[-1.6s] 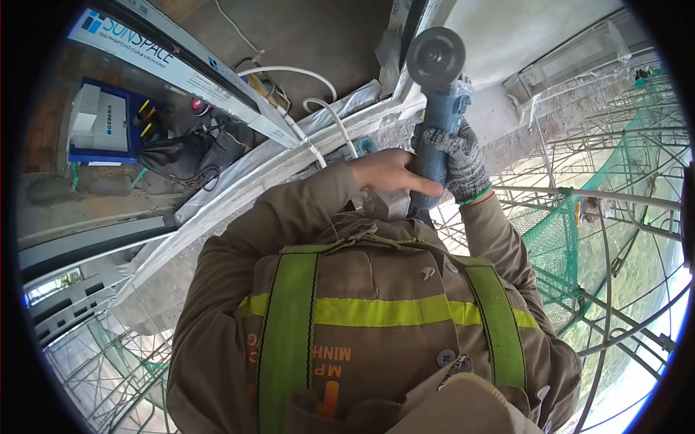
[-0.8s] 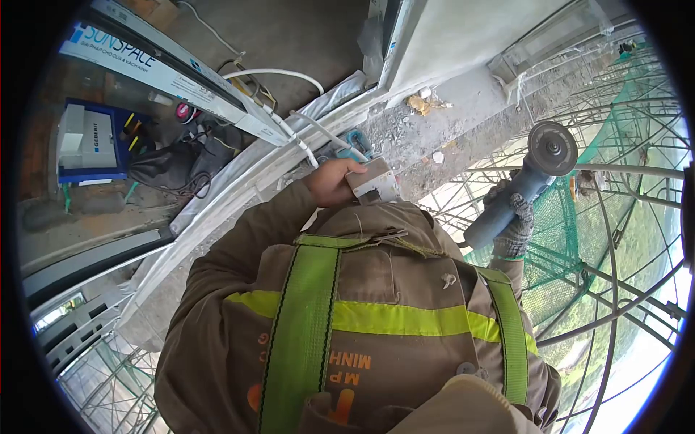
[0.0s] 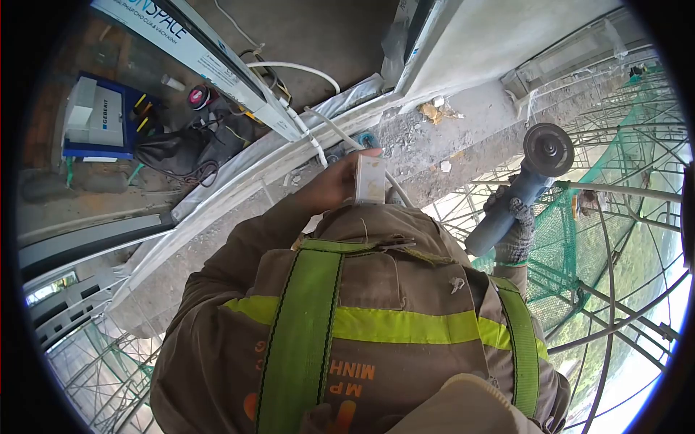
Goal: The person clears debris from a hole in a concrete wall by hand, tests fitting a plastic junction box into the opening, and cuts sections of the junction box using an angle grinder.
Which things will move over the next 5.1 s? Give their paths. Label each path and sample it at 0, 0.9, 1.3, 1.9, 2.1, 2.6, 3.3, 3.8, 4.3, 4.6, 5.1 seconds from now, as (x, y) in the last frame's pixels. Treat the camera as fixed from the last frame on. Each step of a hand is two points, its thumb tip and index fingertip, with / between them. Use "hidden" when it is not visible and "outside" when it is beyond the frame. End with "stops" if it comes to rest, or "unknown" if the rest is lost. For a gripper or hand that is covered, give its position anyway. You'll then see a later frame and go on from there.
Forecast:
blue angle grinder: (525, 187) (525, 187) (530, 159) (493, 129) (488, 129) (469, 120) (448, 108) stops
white plastic junction box: (370, 179) (362, 117) (377, 99) (368, 92) (378, 88) (386, 86) (385, 75) stops
left hand: (368, 182)/(380, 161) (354, 114)/(370, 114) (375, 99)/(393, 100) (369, 86)/(391, 90) (379, 85)/(400, 88) (381, 85)/(397, 89) (379, 81)/(392, 85) stops
right hand: (514, 205)/(511, 180) (513, 202)/(520, 180) (510, 186)/(519, 153) (471, 163)/(485, 125) (467, 163)/(483, 125) (445, 153)/(466, 118) (426, 134)/(444, 103) (423, 128)/(445, 96) (422, 127)/(443, 97) (422, 127)/(447, 99) (423, 128)/(450, 100)

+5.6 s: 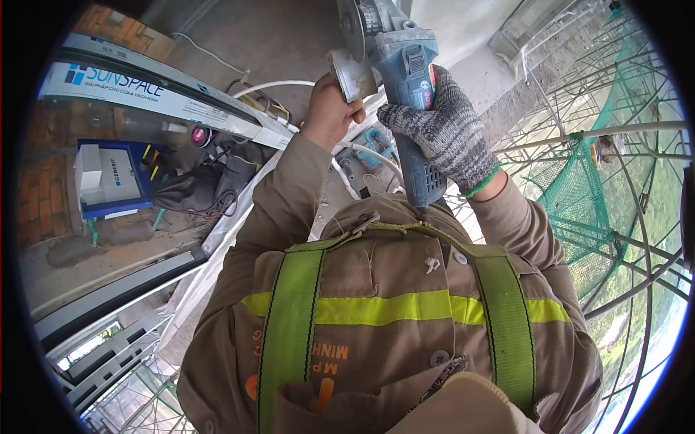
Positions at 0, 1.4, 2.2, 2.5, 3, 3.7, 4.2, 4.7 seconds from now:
blue angle grinder: (407, 85) hidden (413, 84) (416, 85) (429, 88) (436, 78) (410, 79) (403, 82)
white plastic junction box: (353, 75) (356, 75) (358, 72) (357, 70) (354, 69) (324, 58) (322, 55) (319, 54)
left hand: (351, 85)/(358, 80) (355, 74)/(365, 70) (354, 70)/(365, 64) (349, 68)/(359, 59) (348, 69)/(346, 49) (284, 43)/(317, 32) (284, 45)/(302, 33) (284, 42)/(302, 33)

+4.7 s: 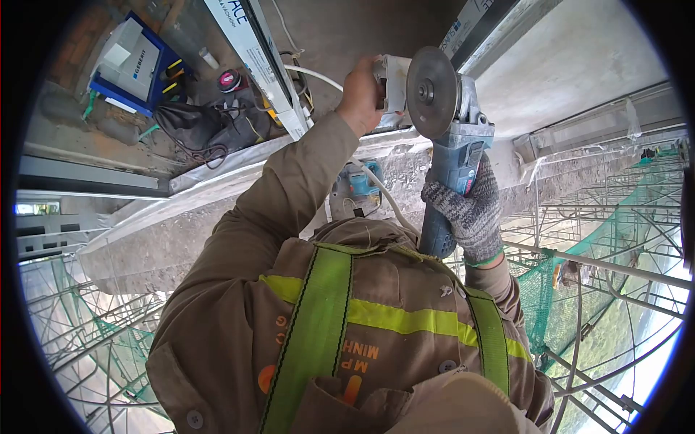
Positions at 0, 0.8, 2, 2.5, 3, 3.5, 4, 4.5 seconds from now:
blue angle grinder: (452, 155) (458, 162) (462, 156) (461, 157) (464, 157) (466, 157) (466, 158) (480, 160)
white plastic junction box: (393, 85) (399, 87) (406, 83) (406, 82) (410, 83) (411, 83) (413, 84) (417, 92)
left hand: (373, 56)/(391, 58) (380, 59)/(402, 61) (387, 56)/(408, 59) (387, 55)/(409, 58) (392, 57)/(413, 60) (393, 58)/(414, 60) (396, 56)/(417, 60) (391, 57)/(408, 64)
right hand: (434, 187)/(451, 152) (437, 192)/(456, 157) (440, 186)/(458, 153) (440, 185)/(458, 153) (444, 185)/(461, 153) (445, 186)/(461, 155) (446, 186)/(462, 159) (458, 189)/(474, 160)

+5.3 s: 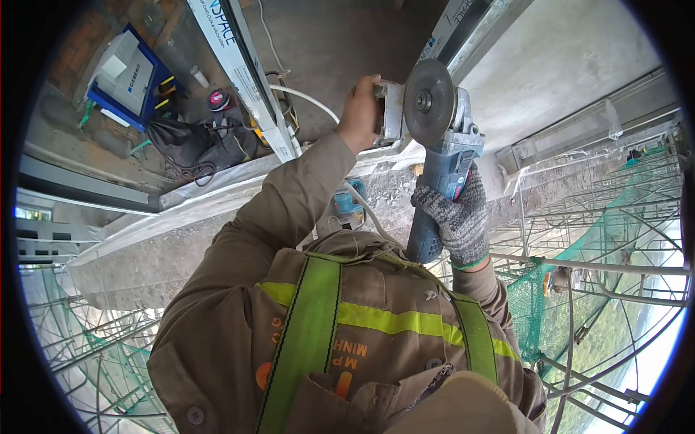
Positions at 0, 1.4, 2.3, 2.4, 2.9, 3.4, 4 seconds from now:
blue angle grinder: (443, 164) (446, 165) (444, 163) (443, 164) (441, 164) (454, 176) (448, 175)
right hand: (424, 191)/(440, 162) (428, 192)/(442, 165) (426, 189)/(441, 161) (426, 190)/(440, 162) (423, 189)/(438, 161) (433, 209)/(450, 172) (426, 210)/(444, 172)

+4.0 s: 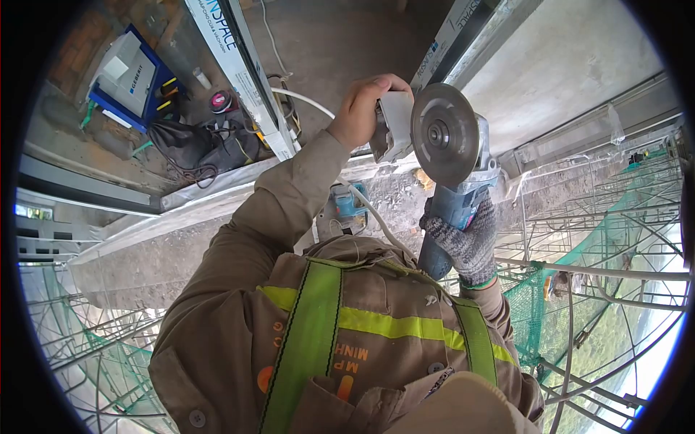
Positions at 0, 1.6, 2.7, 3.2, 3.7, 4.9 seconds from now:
blue angle grinder: (454, 189) (459, 192) (467, 194) (446, 179) (444, 177) (451, 176)
white plastic junction box: (393, 127) (404, 133) (398, 109) (389, 100) (391, 97) (404, 103)
left hand: (384, 80)/(406, 101) (398, 86)/(416, 101) (375, 79)/(406, 86) (368, 72)/(401, 77) (369, 73)/(400, 76) (385, 79)/(413, 82)
right hand: (431, 224)/(450, 186) (436, 224)/(455, 190) (443, 223)/(462, 191) (423, 210)/(443, 173) (422, 207)/(441, 173) (432, 205)/(449, 175)

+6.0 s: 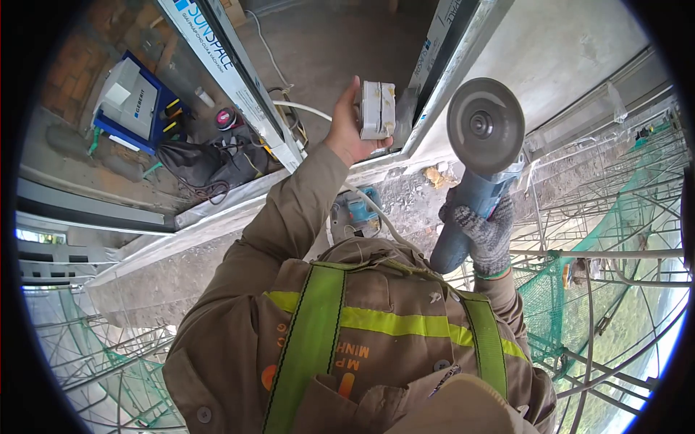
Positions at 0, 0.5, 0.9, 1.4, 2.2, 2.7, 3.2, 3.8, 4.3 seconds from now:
blue angle grinder: (478, 182) (500, 203) (493, 200) (501, 202) (498, 202) (501, 203) (492, 195) (483, 191) (481, 191)
white plastic junction box: (377, 110) (362, 169) (373, 161) (372, 233) (381, 233) (382, 230) (386, 146) (422, 128) (423, 131)
left hand: (356, 85)/(386, 92) (361, 137)/(392, 155) (360, 139)/(382, 143) (362, 232)/(376, 215) (376, 227)/(378, 206) (370, 216)/(381, 212) (366, 119)/(378, 123) (394, 94)/(404, 94) (400, 94)/(411, 95)
right hand: (457, 212)/(468, 176) (486, 224)/(487, 196) (482, 223)/(479, 195) (488, 221)/(486, 197) (483, 223)/(485, 189) (484, 225)/(487, 199) (472, 222)/(491, 189) (464, 221)/(485, 187) (460, 219)/(481, 185)

